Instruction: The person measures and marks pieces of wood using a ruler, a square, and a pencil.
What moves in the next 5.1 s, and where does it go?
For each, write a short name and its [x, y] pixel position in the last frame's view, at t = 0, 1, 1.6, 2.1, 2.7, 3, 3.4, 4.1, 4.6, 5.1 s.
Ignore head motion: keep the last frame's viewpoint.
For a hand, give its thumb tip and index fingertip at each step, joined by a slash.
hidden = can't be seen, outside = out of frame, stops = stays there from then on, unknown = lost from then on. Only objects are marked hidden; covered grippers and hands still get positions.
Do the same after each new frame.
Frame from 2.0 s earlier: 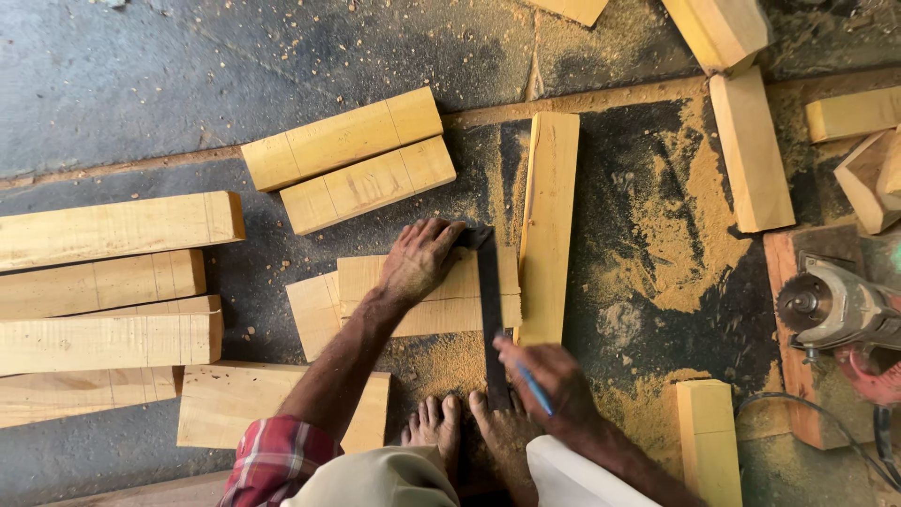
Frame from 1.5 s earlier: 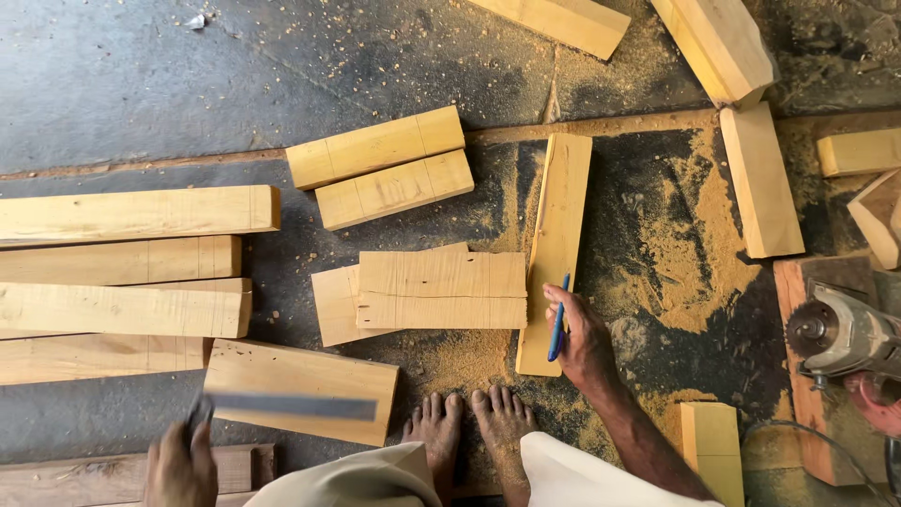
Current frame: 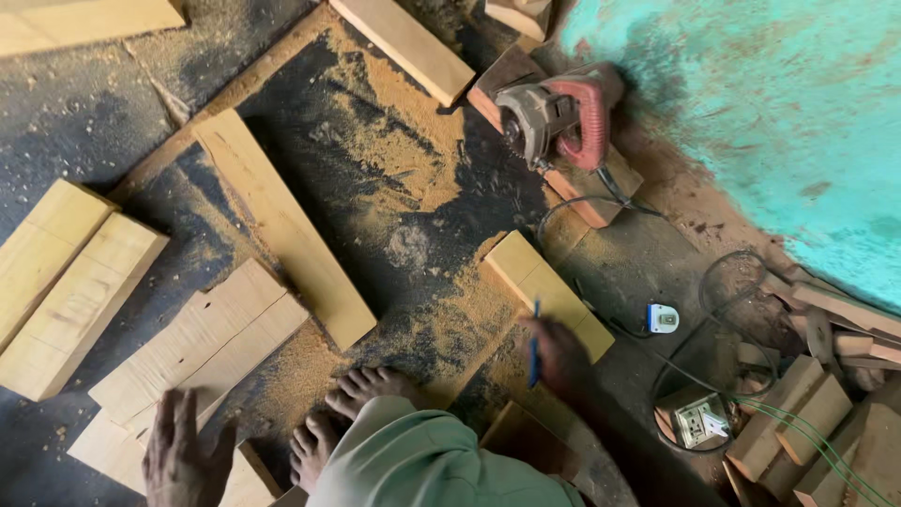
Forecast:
blue pen: [534, 345] [383, 334] [310, 309] [328, 292] stops
white and blue tape measure: [662, 318] [349, 355] [258, 310] [257, 289] [256, 286] [255, 286] stops
left hand: [236, 426]/[186, 390] [288, 373]/[307, 365] [194, 378]/[192, 383] [180, 386]/[175, 392] stops
right hand: [529, 341]/[526, 320] [373, 355]/[357, 326] [316, 307]/[287, 299] [336, 286]/[306, 284] stops

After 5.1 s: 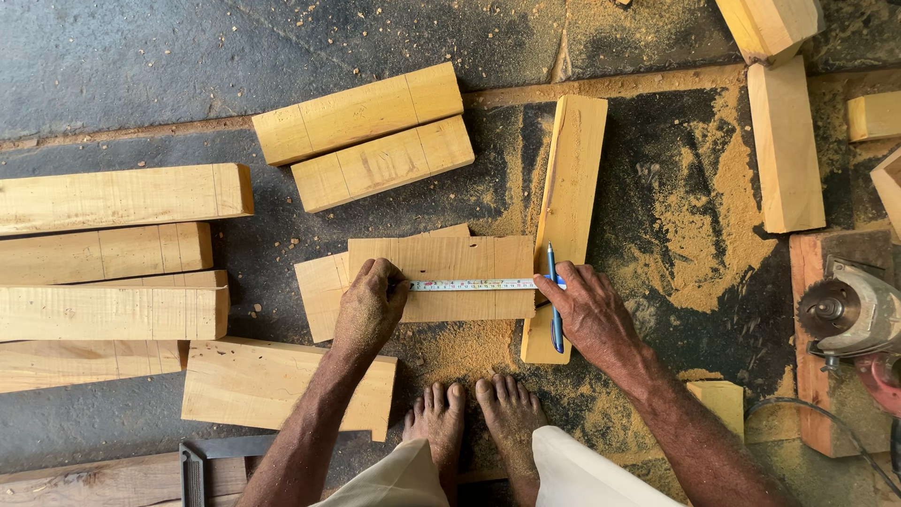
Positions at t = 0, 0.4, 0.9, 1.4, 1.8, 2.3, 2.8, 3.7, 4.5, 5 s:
blue pen: [555, 300] [555, 299] [533, 311] [481, 316] [480, 318] [473, 319] [470, 319] [498, 340] [660, 385] [677, 400]
white and blue tape measure: [550, 283] [551, 283] [531, 294] [472, 298] [470, 300] [464, 300] [462, 300] [489, 326] hidden hidden
cracked wooden board with dark squiggle: [441, 277] [441, 277] [441, 277] [441, 277] [441, 277] [441, 277] [441, 277] [441, 277] [465, 254] [454, 261]
left hand: [405, 284]/[396, 282] [405, 284]/[397, 283] [377, 293]/[367, 290] [324, 303]/[324, 297] [320, 302]/[321, 298] [318, 303]/[317, 300] [315, 301]/[315, 298] [332, 302]/[321, 283] [464, 271]/[467, 245] [444, 245]/[429, 242]
right hand: [561, 304]/[544, 278] [560, 303]/[543, 278] [542, 307]/[521, 287] [489, 318]/[471, 295] [484, 321]/[467, 295] [480, 322]/[461, 297] [480, 320]/[459, 296] [503, 338]/[482, 317] [643, 381]/[654, 355] [658, 391]/[669, 365]

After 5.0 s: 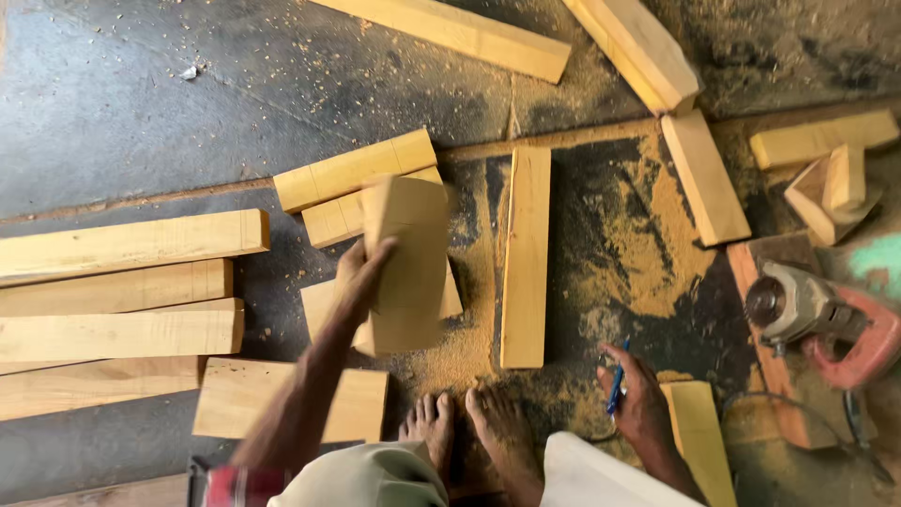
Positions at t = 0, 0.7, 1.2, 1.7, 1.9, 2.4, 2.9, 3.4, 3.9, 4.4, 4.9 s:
blue pen: [617, 380] [535, 330] [530, 338] [547, 340] [506, 345] [550, 341] [505, 343] [463, 347] [456, 324] [470, 273] [460, 261]
cracked wooden board with dark squiggle: [407, 263] [409, 291] [408, 290] [363, 272] [350, 270] [338, 250] [376, 301] [391, 318] [396, 315] [386, 302] [383, 281]
long yellow wood block with dark streak: [527, 256] [527, 256] [527, 256] [527, 256] [519, 247] [541, 245] [534, 238] stops
left hand: [398, 249]/[389, 254] [381, 341]/[378, 337] [411, 332]/[415, 280] [356, 292]/[356, 265] [353, 287]/[340, 267] [343, 266]/[323, 257] [372, 319]/[382, 331] [413, 374]/[396, 332] [379, 353]/[372, 299] [380, 294]/[368, 263] [361, 270]/[357, 244]
right hand: [599, 374]/[606, 349] [521, 328]/[524, 301] [516, 337]/[519, 312] [531, 339]/[535, 313] [492, 350]/[498, 311] [541, 350]/[545, 308] [481, 353]/[493, 309] [459, 356]/[448, 321] [471, 332]/[440, 300] [454, 282]/[449, 252] [444, 296]/[448, 233]

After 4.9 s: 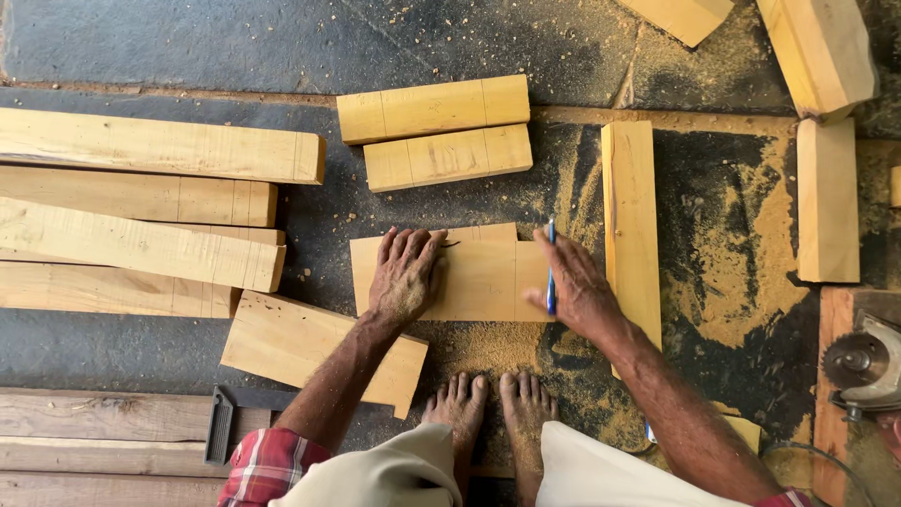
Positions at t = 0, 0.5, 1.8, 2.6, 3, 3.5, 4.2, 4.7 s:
black metal try square: [251, 400] [251, 400] [251, 400] [251, 400] [251, 400] [266, 432] [171, 460] [171, 460]
blue pen: [550, 268] [538, 273] [651, 337] [739, 284] [702, 288] [722, 321] [560, 301] [493, 253]
cracked wooden board with dark squiggle: [467, 282] [463, 277] [498, 308] [498, 308] [498, 308] [498, 308] [498, 308] [466, 249]
wide wooden board with small holes: [325, 352] [325, 352] [325, 352] [325, 352] [325, 352] [325, 352] [347, 367] [342, 330]
left hand: [440, 259]/[440, 230] [439, 256]/[438, 225] [423, 367]/[389, 322] [433, 437]/[385, 404] [409, 440]/[368, 413] [255, 449]/[267, 442] [322, 347]/[260, 339] [308, 322]/[259, 309]
right hand: [525, 302]/[544, 234] [528, 331]/[526, 239] [618, 344]/[680, 305] [697, 263]/[726, 222] [656, 289]/[664, 249] [681, 321]/[686, 277] [537, 336]/[539, 273] [489, 310]/[472, 226]

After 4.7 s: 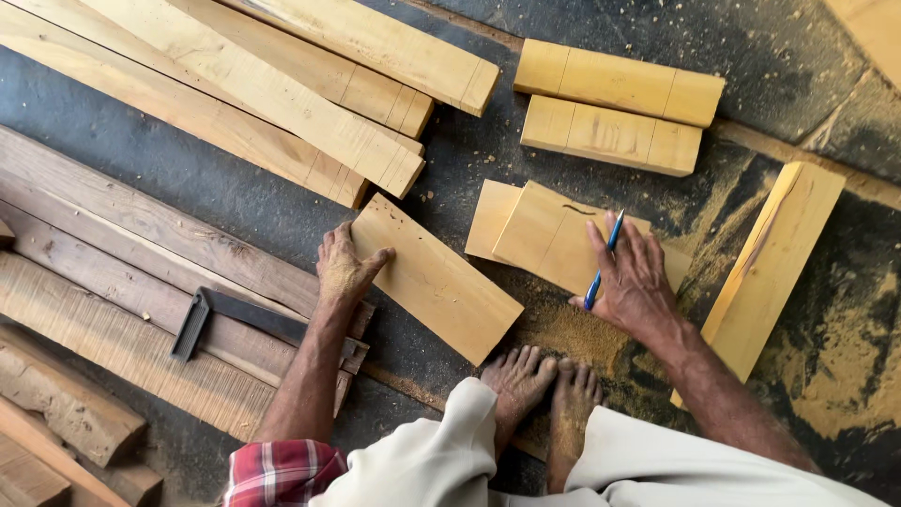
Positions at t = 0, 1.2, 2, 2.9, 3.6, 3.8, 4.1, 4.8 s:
blue pen: [602, 262] [775, 330] [825, 4] [676, 343] [673, 120] [660, 88] [660, 103] [676, 236]
cracked wooden board with dark squiggle: [588, 251] [752, 317] outside outside stops
wide wooden board with small holes: [429, 279] [446, 366] [458, 276] [543, 281] [538, 281] [540, 278] [536, 272] [534, 299]
yellow wood block with pencil lines: [619, 83] [619, 83] [619, 83] [619, 83] [619, 83] [610, 67] [604, 71] [605, 194]
left hand: [391, 254]/[350, 223] [368, 294]/[374, 285] [366, 271]/[360, 257] [431, 258]/[440, 262] [453, 257]/[426, 235] [453, 256]/[430, 230] [449, 252]/[430, 228] [451, 264]/[434, 238]
right hand: [570, 316]/[594, 227] [696, 349]/[789, 297] [744, 50]/outside [646, 334]/[673, 301] [659, 142]/[670, 86] [631, 126]/[649, 59] [628, 134]/[648, 81] [653, 247]/[630, 222]

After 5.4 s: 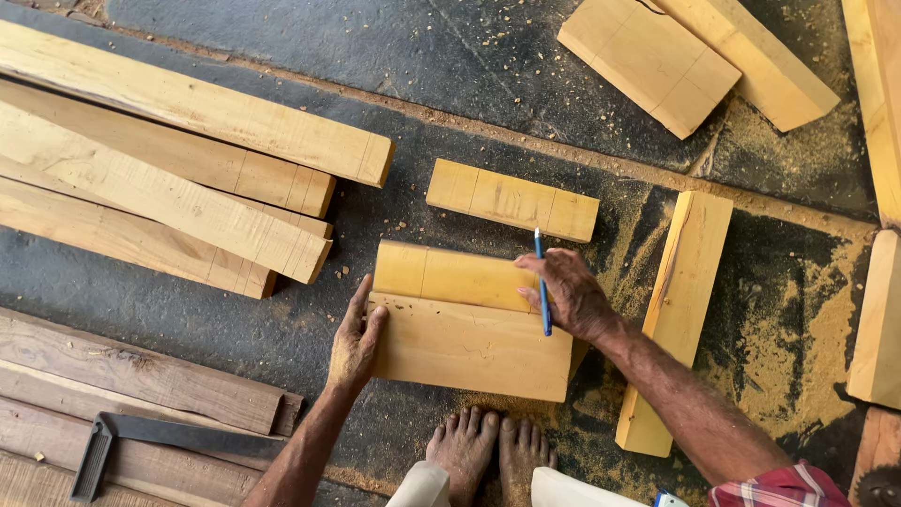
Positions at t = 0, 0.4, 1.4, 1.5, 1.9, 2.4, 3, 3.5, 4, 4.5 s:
black metal try square: [155, 432] [155, 432] [155, 432] [155, 432] [155, 432] [155, 432] [155, 432] [155, 432] [163, 449] [351, 366]
blue pen: [542, 283] [590, 297] [585, 354] [584, 356] [584, 360] [587, 360] [586, 315] [606, 294] [564, 255] [626, 198]
wide wooden board with small holes: [469, 346] [469, 342] [469, 340] [469, 341] [475, 343] [473, 341] [477, 306] [492, 340] stops
yellow wood block with pencil lines: [472, 277] [481, 273] [478, 273] [478, 274] [481, 276] [482, 276] [483, 240] [490, 243] [494, 231] [552, 159]
left hand: [382, 312]/[365, 281] [378, 302]/[369, 283] [376, 303]/[369, 289] [374, 304]/[368, 291] [376, 303]/[373, 291] [377, 303]/[373, 291] [383, 273]/[379, 264] [501, 437]/[499, 407] [502, 446]/[503, 414] [390, 380]/[389, 341]
right hand: [521, 294]/[523, 263] [563, 293]/[577, 262] [565, 354]/[578, 317] [565, 354]/[578, 318] [564, 359]/[579, 320] [567, 355]/[583, 320] [572, 313]/[588, 282] [584, 306]/[595, 266] [548, 253]/[549, 232] [608, 195]/[611, 167]

